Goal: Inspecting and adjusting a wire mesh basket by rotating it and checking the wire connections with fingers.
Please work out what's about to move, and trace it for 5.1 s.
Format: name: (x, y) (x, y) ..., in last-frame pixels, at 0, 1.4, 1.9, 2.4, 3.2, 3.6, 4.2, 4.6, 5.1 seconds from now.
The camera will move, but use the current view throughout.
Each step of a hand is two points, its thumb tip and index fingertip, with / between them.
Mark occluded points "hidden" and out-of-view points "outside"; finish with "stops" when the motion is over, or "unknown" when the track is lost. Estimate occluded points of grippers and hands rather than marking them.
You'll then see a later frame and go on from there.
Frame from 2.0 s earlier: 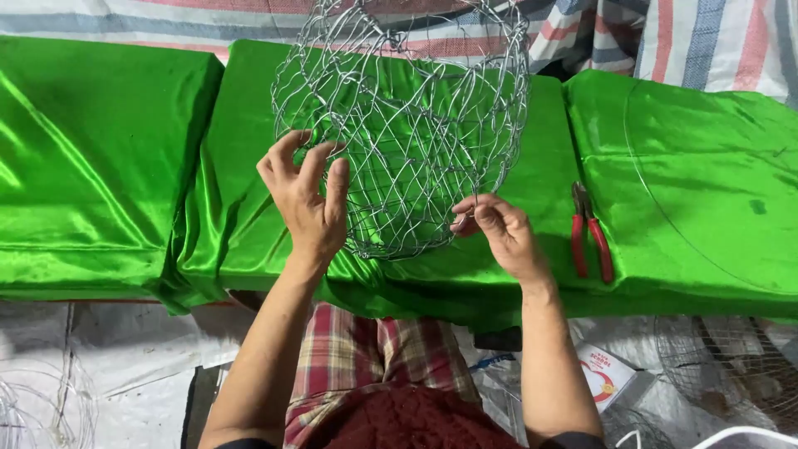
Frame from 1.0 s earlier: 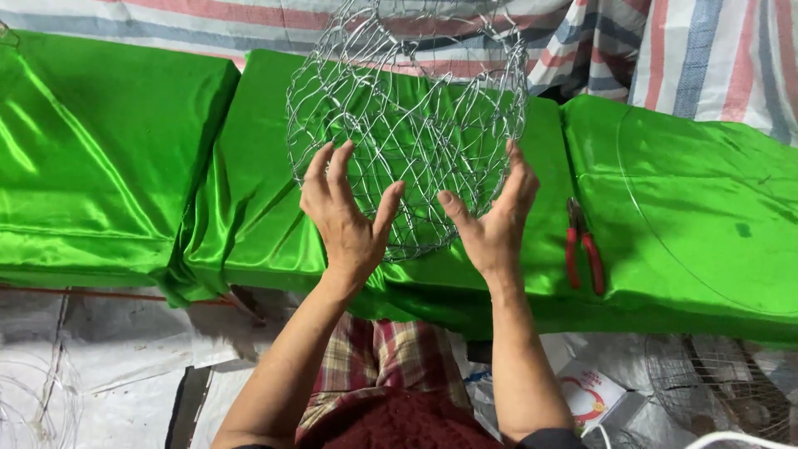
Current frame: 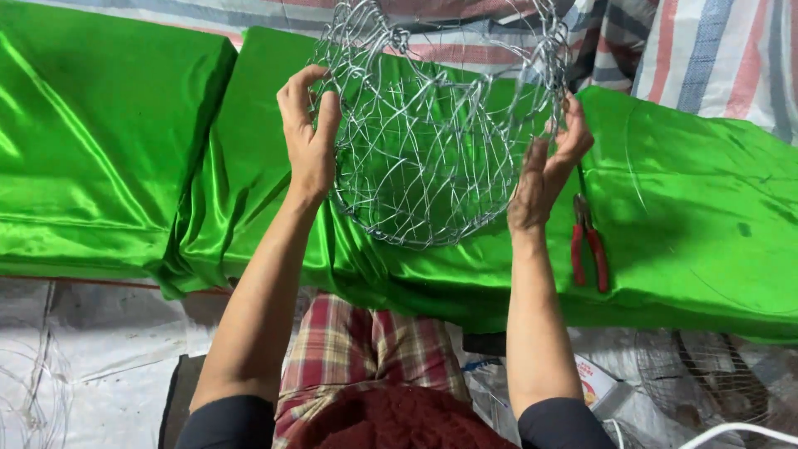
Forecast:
wire mesh basket: (436, 122) (429, 123) (422, 128) (430, 132) (459, 124) (472, 123) (443, 123) (416, 114) (409, 115)
right hand: (541, 138)/(569, 98) (525, 32)/(507, 22) (515, 36)/outside (550, 77)/(562, 15) (568, 162)/(571, 138) (584, 179)/(579, 161) (539, 178)/(556, 158) (565, 155)/(583, 121) (531, 20)/outside

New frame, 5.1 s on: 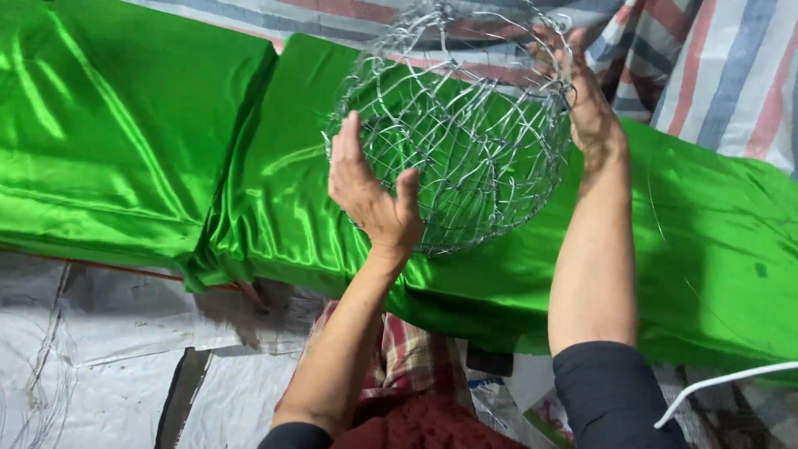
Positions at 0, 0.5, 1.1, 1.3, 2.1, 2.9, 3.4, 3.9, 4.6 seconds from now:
left hand: (413, 171)/(351, 122) (387, 178)/(350, 137) (400, 222)/(408, 213) (403, 228)/(408, 221) (414, 230)/(408, 224) (414, 230)/(391, 235) (377, 192)/(364, 157) (353, 148)/(367, 159) (349, 145)/(359, 131)
right hand: (577, 51)/(537, 26) (594, 124)/(601, 66) (404, 224)/(454, 206) (399, 212)/(450, 213) (412, 219)/(451, 225) (419, 214)/(453, 222) (488, 227)/(528, 216) (471, 226)/(489, 223) (465, 229)/(488, 220)

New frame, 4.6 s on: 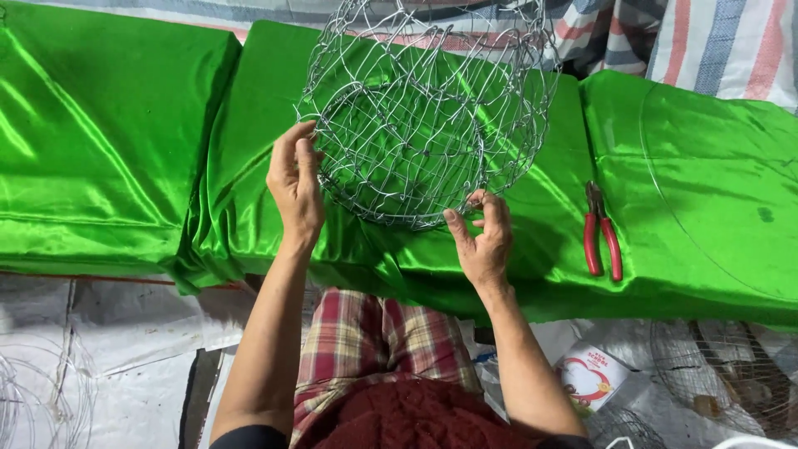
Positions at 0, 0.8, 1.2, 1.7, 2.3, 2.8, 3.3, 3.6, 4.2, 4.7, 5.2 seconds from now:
wire mesh basket: (426, 110) (427, 111) (425, 111) (425, 110) (422, 104) (440, 106) (418, 120) (416, 115) (414, 105) stops
left hand: (307, 134)/(316, 118) (328, 159)/(313, 124) (331, 154)/(325, 130) (327, 163)/(323, 149) (292, 138)/(267, 105) (283, 41)/(316, 25) (398, 226)/(385, 206) (418, 225)/(403, 206) (416, 220)/(399, 214) (401, 222)/(384, 214) (394, 224)/(377, 214)
right hand: (444, 209)/(468, 196) (445, 211)/(470, 200) (443, 213)/(468, 203) (446, 213)/(470, 206) (522, 190)/(540, 178) (543, 203)/(547, 162) (496, 208)/(487, 196) (475, 212)/(478, 203) (505, 192)/(510, 179) (496, 200)/(508, 179) (488, 198)/(497, 196)

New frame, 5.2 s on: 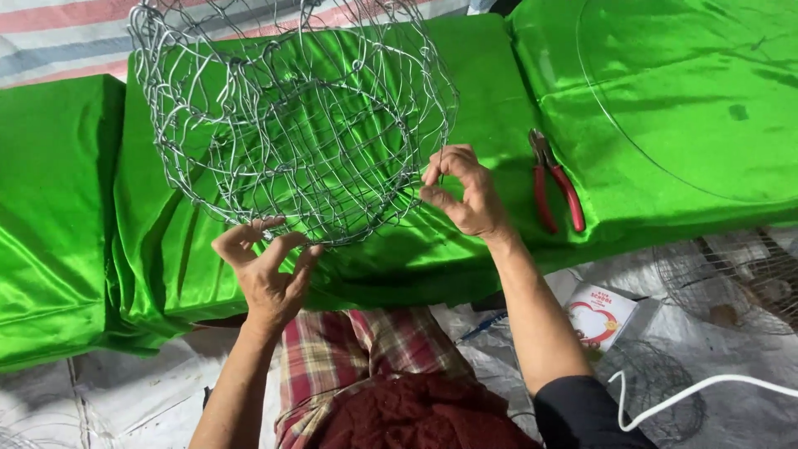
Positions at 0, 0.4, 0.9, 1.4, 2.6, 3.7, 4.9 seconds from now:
wire mesh basket: (299, 120) (303, 107) (306, 122) (307, 146) (306, 148) (296, 131) (266, 130)
left hand: (320, 248)/(304, 241) (312, 211)/(286, 210) (257, 232)/(238, 216) (354, 266)/(329, 245) (349, 239)/(346, 244) (340, 240)/(341, 229) (299, 213)/(241, 190)
right hand: (416, 192)/(428, 186) (411, 166)/(420, 167) (379, 240)/(394, 229) (423, 193)/(447, 150) (397, 213)/(413, 162) (379, 214)/(411, 158) (313, 207)/(348, 162)

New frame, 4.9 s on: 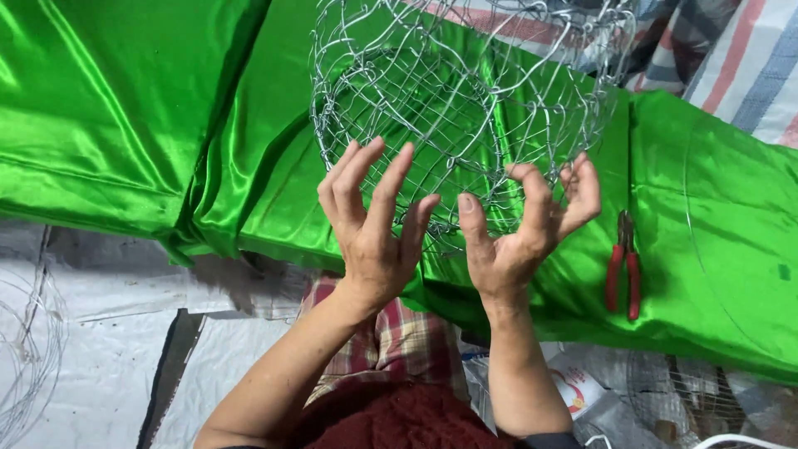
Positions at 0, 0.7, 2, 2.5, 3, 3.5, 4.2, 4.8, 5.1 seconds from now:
wire mesh basket: (459, 106) (449, 113) (451, 122) (455, 113) (446, 108) (442, 102) (458, 105) (438, 113) (438, 113)
left hand: (436, 193)/(407, 150) (320, 127)/(297, 83) (412, 242)/(396, 212) (423, 230)/(427, 223) (425, 227)/(424, 219) (418, 218)/(417, 214) (312, 87)/(319, 49) (307, 83)/(306, 73) (300, 83)/(302, 75)
right hand: (462, 197)/(509, 170) (592, 180)/(589, 136) (447, 233)/(483, 196) (444, 233)/(482, 214) (449, 219)/(478, 211) (512, 185)/(516, 173) (573, 172)/(588, 139) (545, 136)/(558, 122) (583, 137)/(595, 132)

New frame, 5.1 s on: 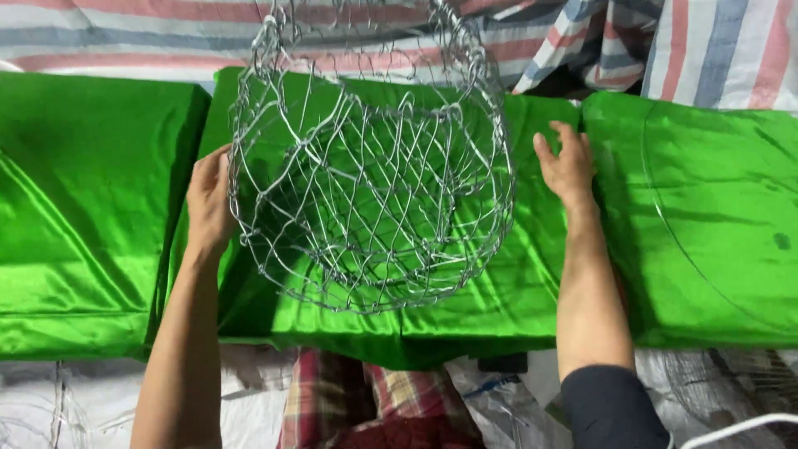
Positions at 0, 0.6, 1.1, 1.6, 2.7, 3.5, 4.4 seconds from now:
wire mesh basket: (372, 160) (385, 152) (381, 152) (365, 160) (365, 168) (359, 171) (368, 173)
left hand: (232, 160)/(236, 150) (208, 140)/(242, 98) (350, 266)/(333, 247) (384, 265)/(363, 262) (386, 269)/(357, 276) (423, 259)/(366, 229) (394, 266)/(376, 260)
right hand: (536, 137)/(550, 127) (516, 214)/(522, 154) (508, 218)/(484, 193) (478, 210)/(469, 229) (491, 218)/(503, 199) (425, 255)/(434, 243) (416, 262)/(438, 259)

